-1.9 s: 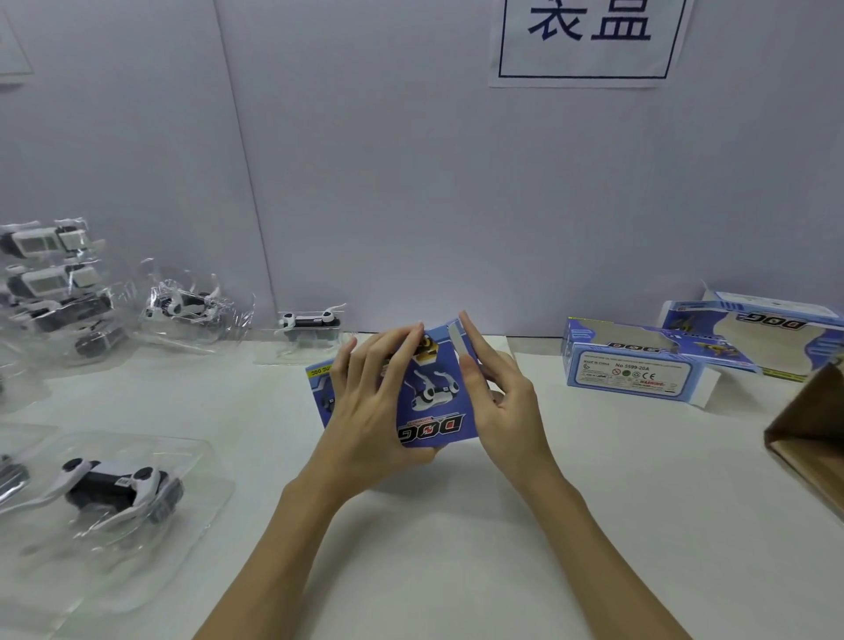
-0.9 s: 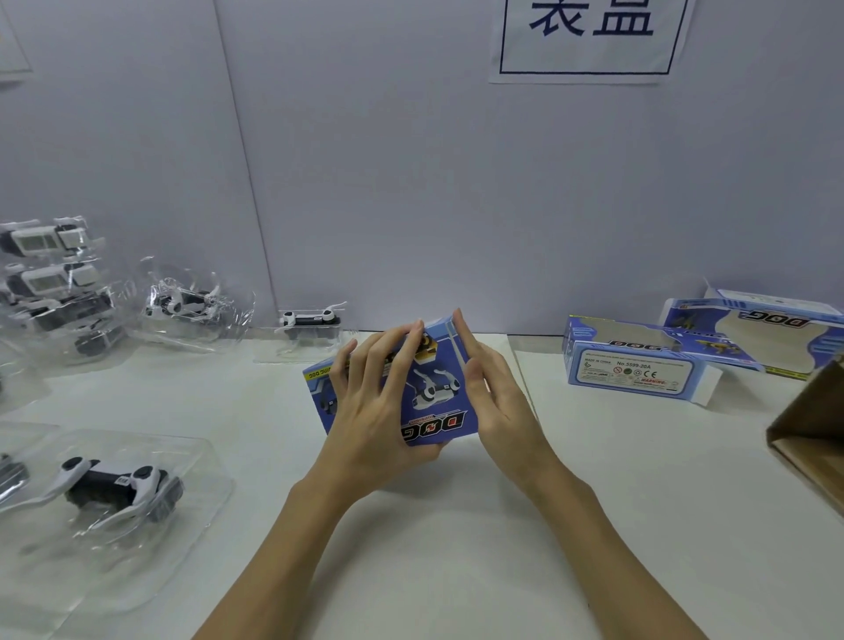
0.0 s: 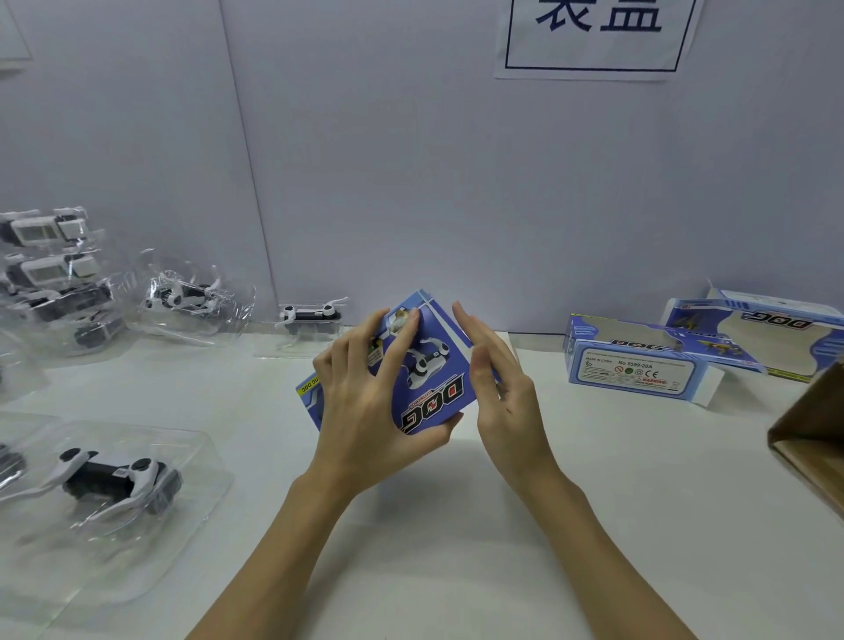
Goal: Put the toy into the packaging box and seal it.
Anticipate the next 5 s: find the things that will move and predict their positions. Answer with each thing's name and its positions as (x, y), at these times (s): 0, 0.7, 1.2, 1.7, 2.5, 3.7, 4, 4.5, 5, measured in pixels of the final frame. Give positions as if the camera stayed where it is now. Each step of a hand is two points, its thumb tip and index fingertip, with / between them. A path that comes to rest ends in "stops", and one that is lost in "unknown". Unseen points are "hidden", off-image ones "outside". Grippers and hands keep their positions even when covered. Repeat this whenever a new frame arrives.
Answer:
blue DOG box with toy inside: (398, 369) (388, 368) (373, 370) (370, 374) (435, 390) (428, 387) (445, 375) (428, 385) outside
left hand: (459, 403)/(408, 312) (458, 398)/(431, 327) (453, 385)/(425, 332) (452, 386)/(401, 306) (452, 434)/(420, 343) (400, 375)/(399, 360) (404, 370)/(401, 366) (356, 340)/(384, 351) (351, 348)/(396, 375)
right hand: (468, 356)/(462, 311) (460, 346)/(454, 306) (448, 354)/(438, 308) (438, 363)/(433, 306) (494, 347)/(480, 327) (490, 354)/(492, 356) (515, 347)/(513, 374) (474, 384)/(474, 420) (750, 288)/(737, 308)

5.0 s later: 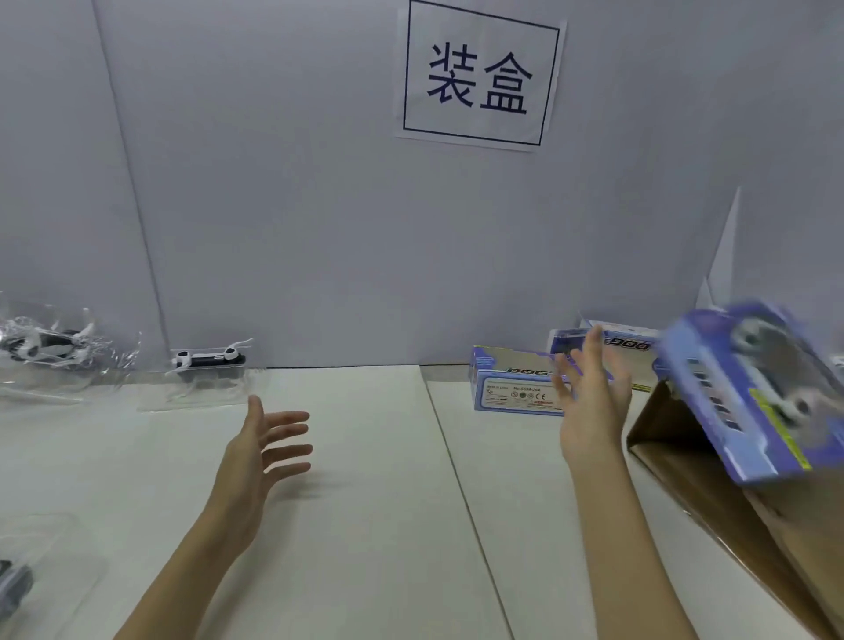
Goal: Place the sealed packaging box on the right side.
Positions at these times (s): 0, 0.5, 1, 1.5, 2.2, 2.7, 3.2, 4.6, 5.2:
blue DOG window box: (525, 381) (525, 381) (512, 385) (381, 476) (372, 481) (371, 494) (362, 460) (354, 446) (345, 462)
left hand: (255, 397)/(306, 420) (266, 401)/(313, 428) (269, 403)/(312, 429) (302, 412)/(323, 423) (346, 445)/(335, 418) (342, 429)/(329, 435) (337, 412)/(368, 430) (334, 415)/(315, 377) (321, 406)/(329, 370)
right hand: (596, 326)/(593, 339) (458, 401)/(486, 350) (468, 395)/(481, 376) (444, 393)/(437, 388) (391, 427)/(381, 413) (377, 429)/(380, 423) (381, 415)/(371, 430) (399, 382)/(401, 371) (391, 395)/(388, 361)

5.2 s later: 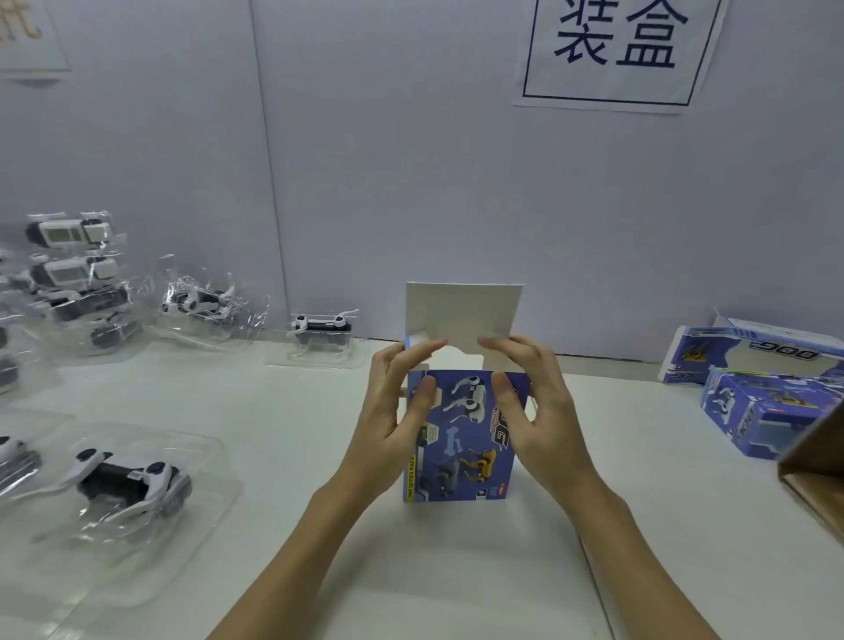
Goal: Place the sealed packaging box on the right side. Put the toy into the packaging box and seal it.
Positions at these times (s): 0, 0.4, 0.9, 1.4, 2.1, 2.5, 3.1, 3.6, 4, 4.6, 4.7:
blue DOG window box: (459, 431) (383, 384) (367, 384) (351, 385) (362, 353) (403, 372) (388, 367) (378, 365) (403, 377) stops
robot dog toy in clear tray: (127, 487) (127, 487) (113, 487) (363, 312) (492, 396) (467, 453) (497, 417) (493, 435) (497, 436) (488, 431) (490, 434)
left hand: (429, 376)/(439, 341) (407, 418)/(452, 391) unknown
right hand: (500, 373)/(498, 339) (508, 379)/(516, 365) (105, 490)/(158, 417) (358, 326)/(389, 284) (501, 409)/(510, 366) (481, 462)/(464, 399) (507, 427)/(508, 376) (501, 443)/(492, 392) (512, 446)/(500, 403) (500, 439)/(499, 392) (498, 430)/(499, 387)

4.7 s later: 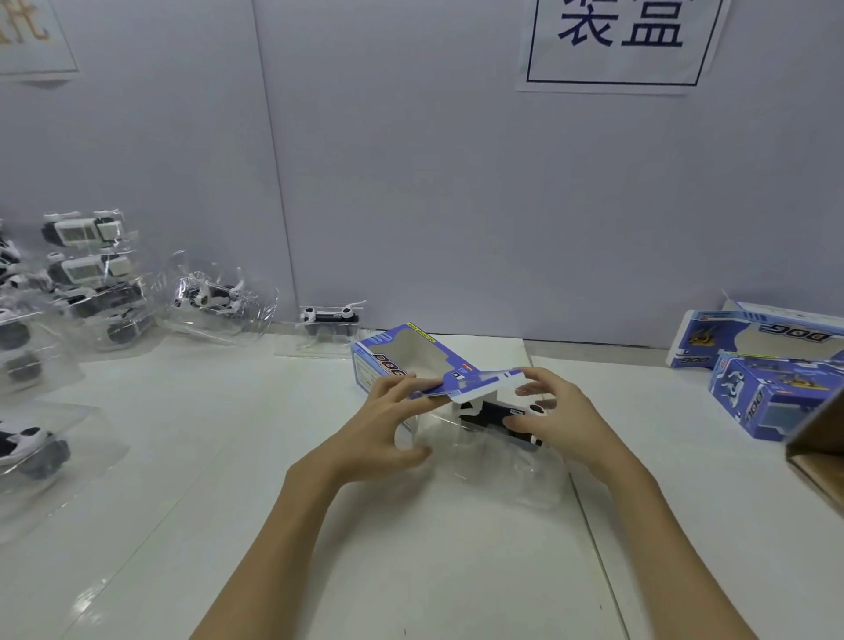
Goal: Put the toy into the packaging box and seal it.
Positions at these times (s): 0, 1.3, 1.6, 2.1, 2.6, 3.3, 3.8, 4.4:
blue DOG window box: (415, 367) (416, 367) (411, 368) (444, 375) (452, 377) (460, 423) (467, 428) (465, 418)
robot dog toy in clear tray: (498, 420) (502, 419) (491, 424) (477, 416) (454, 382) hidden hidden hidden
left hand: (429, 446)/(454, 398) (421, 418)/(443, 394) (410, 416)/(446, 388) (482, 445)/(478, 415) (425, 375)/(442, 357) (431, 349)/(418, 311) (443, 352)/(434, 353) (448, 359)/(423, 324)
right hand: (507, 416)/(507, 374) (534, 395)/(520, 379) (510, 402)/(499, 388) (514, 394)/(509, 392) (493, 378)/(493, 364) (494, 352)/(504, 309) (495, 349)/(488, 334) (523, 335)/(514, 307)

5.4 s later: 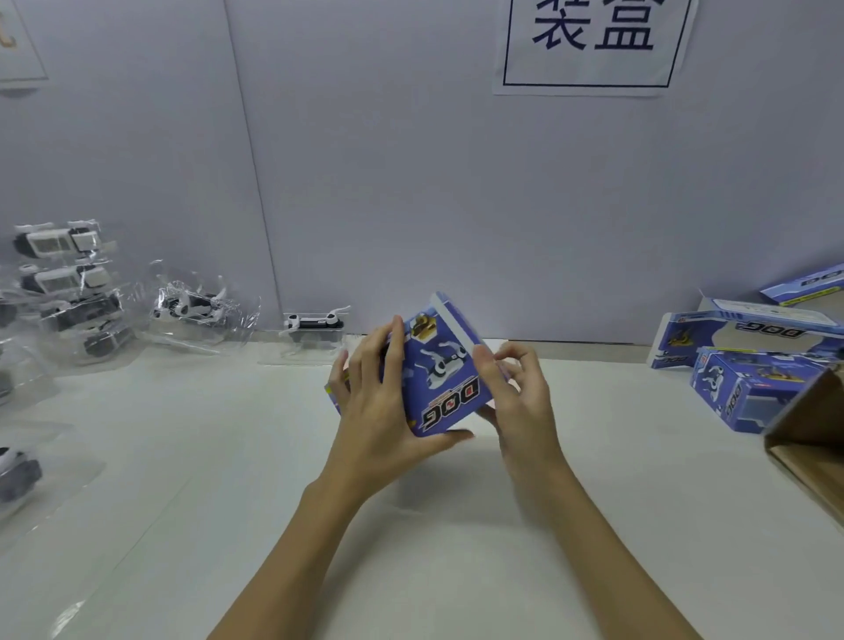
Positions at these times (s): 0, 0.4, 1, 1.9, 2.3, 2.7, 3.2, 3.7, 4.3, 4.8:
blue DOG window box: (421, 373) (407, 394) (412, 397) (412, 399) (417, 383) (414, 382) (412, 380) (405, 375) stops
left hand: (471, 425)/(400, 324) (440, 440)/(411, 334) (449, 448)/(425, 341) (455, 443)/(427, 342) (462, 428)/(419, 330) (466, 424)/(417, 333) (466, 424)/(420, 334) (462, 413)/(407, 330) (451, 412)/(411, 323) (450, 415)/(424, 338)
right hand: (485, 351)/(493, 355) (471, 364)/(473, 342) (478, 366)/(483, 326) (474, 367)/(478, 322) (492, 354)/(490, 317) (489, 354)/(476, 320) (499, 347)/(480, 319) (488, 353)/(484, 325) (482, 360)/(473, 329) (481, 359)/(471, 326)

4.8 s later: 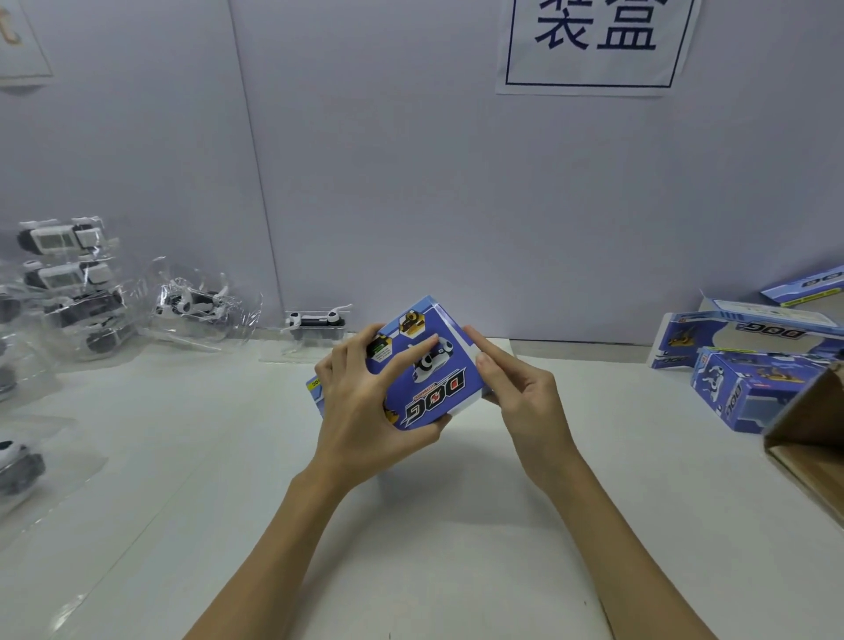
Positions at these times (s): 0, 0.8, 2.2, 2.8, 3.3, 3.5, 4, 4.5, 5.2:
blue DOG window box: (400, 369) (392, 373) (365, 406) (369, 407) (376, 406) (429, 402) (422, 379) (437, 361) (426, 370)
robot dog toy in clear tray: hidden hidden hidden hidden hidden hidden (425, 406) (441, 358) (431, 363)
left hand: (450, 411)/(425, 335) (463, 403)/(447, 345) (467, 424)/(448, 387) (474, 439)/(444, 391) (480, 445)/(460, 361) (443, 426)/(404, 347) (354, 333)/(361, 354) (405, 368)/(396, 356) (412, 370)/(383, 341)
right hand: (481, 356)/(472, 324) (469, 358)/(455, 330) (435, 386)/(433, 348) (434, 388)/(438, 353) (430, 393)/(446, 354) (473, 368)/(478, 340) (468, 378)/(483, 354) (495, 355)/(480, 374) (473, 374)/(467, 387)

